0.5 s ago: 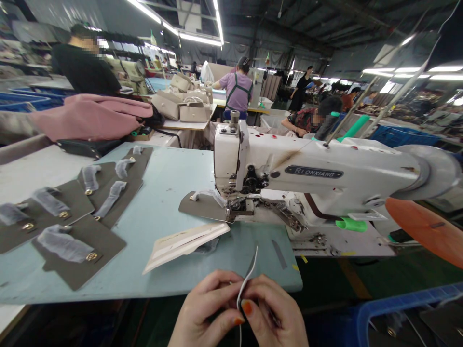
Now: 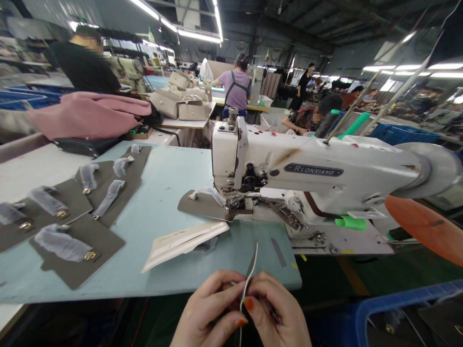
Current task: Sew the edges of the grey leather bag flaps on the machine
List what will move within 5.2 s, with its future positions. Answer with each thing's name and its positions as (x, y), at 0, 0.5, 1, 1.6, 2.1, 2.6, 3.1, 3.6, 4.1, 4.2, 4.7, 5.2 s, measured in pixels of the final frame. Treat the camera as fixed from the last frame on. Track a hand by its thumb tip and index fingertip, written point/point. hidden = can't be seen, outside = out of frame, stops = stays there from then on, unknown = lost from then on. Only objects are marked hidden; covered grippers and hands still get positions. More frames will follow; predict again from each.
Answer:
grey flap lining with white backing: (245, 289) (244, 298) (247, 291) (252, 298) (233, 292) (232, 284) (232, 281) (229, 288) (230, 291) (229, 291) (227, 293) (227, 287)
small dark thread snips: hidden (293, 296) (289, 294) (291, 287) (262, 336) (264, 337) (267, 345) outside outside outside hidden hidden
left hand: (242, 321)/(254, 288) (219, 269)/(227, 265) (225, 275)/(232, 279) (232, 301)/(229, 322) (238, 291)/(234, 303) (239, 297)/(232, 305) (239, 309)/(230, 315) (239, 333)/(233, 326) (238, 332)/(232, 335) (237, 330)/(231, 335) (225, 313)/(225, 316) outside/(245, 303)
right hand: (247, 299)/(242, 307) (273, 280)/(271, 268) (266, 284)/(273, 303) (272, 275)/(269, 276) (237, 341)/(233, 300) outside/(232, 299) outside/(229, 306) outside/(235, 317) (243, 345)/(232, 323) (242, 342)/(229, 324) outside/(235, 310) outside/(237, 333)

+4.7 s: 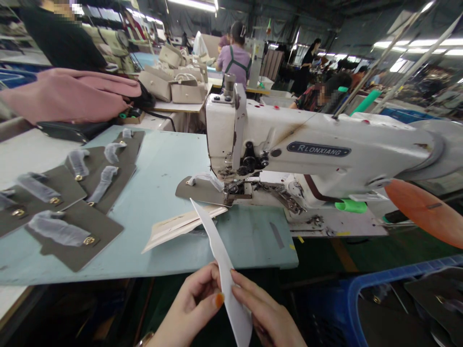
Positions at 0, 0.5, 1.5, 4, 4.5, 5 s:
grey flap lining with white backing: (226, 273) (227, 267) (222, 283) hidden hidden hidden
grey handled flap with beige underside: (182, 227) (182, 227) (182, 227) (182, 227) (196, 231) (194, 245)
left hand: (225, 292)/(225, 294) (234, 330)/(245, 282) outside/(244, 302) (133, 239)/(130, 236) (158, 227)/(164, 222) (173, 241)/(181, 235)
right hand: outside/(235, 288) outside/(237, 309) outside unknown

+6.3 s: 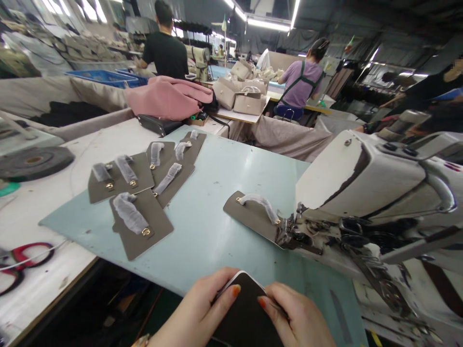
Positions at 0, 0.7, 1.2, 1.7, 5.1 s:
grey flap lining with white backing: (242, 316) (244, 317) (246, 317) (244, 319) (264, 336)
left hand: (240, 287)/(250, 284) (241, 287)/(242, 303) (242, 285)/(242, 300) (241, 286)/(240, 302) (224, 307)/(227, 295)
right hand: (262, 297)/(264, 317) (261, 296)/(264, 317) (262, 297)/(263, 318) (260, 299)/(263, 317) (332, 345)/outside

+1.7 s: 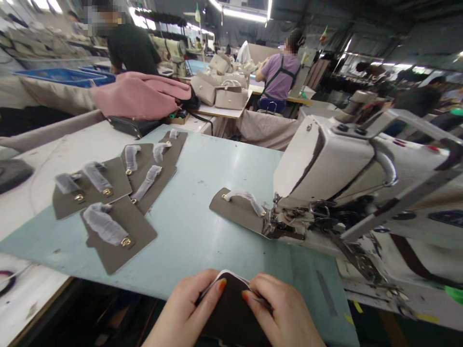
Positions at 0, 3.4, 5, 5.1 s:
grey flap lining with white backing: (231, 313) (252, 326) hidden hidden
grey handled flap with beige underside: hidden (250, 295) hidden (219, 243)
left hand: (225, 282)/(226, 298) (209, 305)/(213, 293) unknown
right hand: (247, 291)/(250, 307) (316, 321)/(308, 331) unknown

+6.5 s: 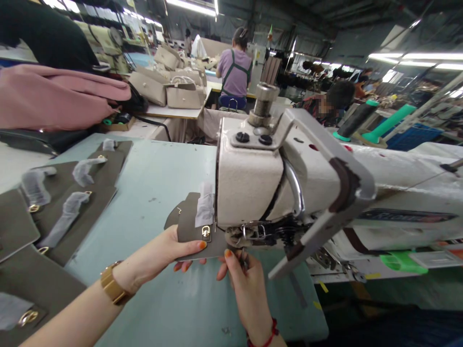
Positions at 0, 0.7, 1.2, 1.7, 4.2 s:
grey handled flap with beige underside: (205, 222) (197, 221) (196, 217) (195, 218) (186, 271)
small dark thread snips: (243, 260) (243, 257) (238, 256) (235, 254) (225, 278)
left hand: (207, 245)/(202, 258) (207, 236)/(199, 251) (210, 233)/(197, 251) (204, 238)/(196, 255) unknown
right hand: (228, 248)/(222, 274) (228, 243)/(218, 268) (225, 240)/(211, 265) (221, 239)/(209, 262) (216, 277)/(216, 272)

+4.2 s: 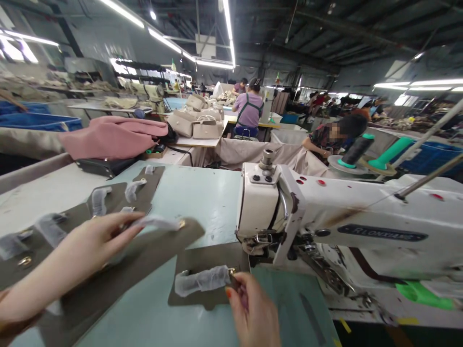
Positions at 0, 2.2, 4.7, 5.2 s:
grey handled flap with beige underside: (208, 277) (197, 263) (196, 254) (193, 248)
small dark thread snips: (240, 287) (259, 280) (256, 274) (256, 272)
right hand: (233, 284)/(233, 282) (245, 272)/(238, 295) (245, 265)/(251, 289) (245, 258)/(248, 284)

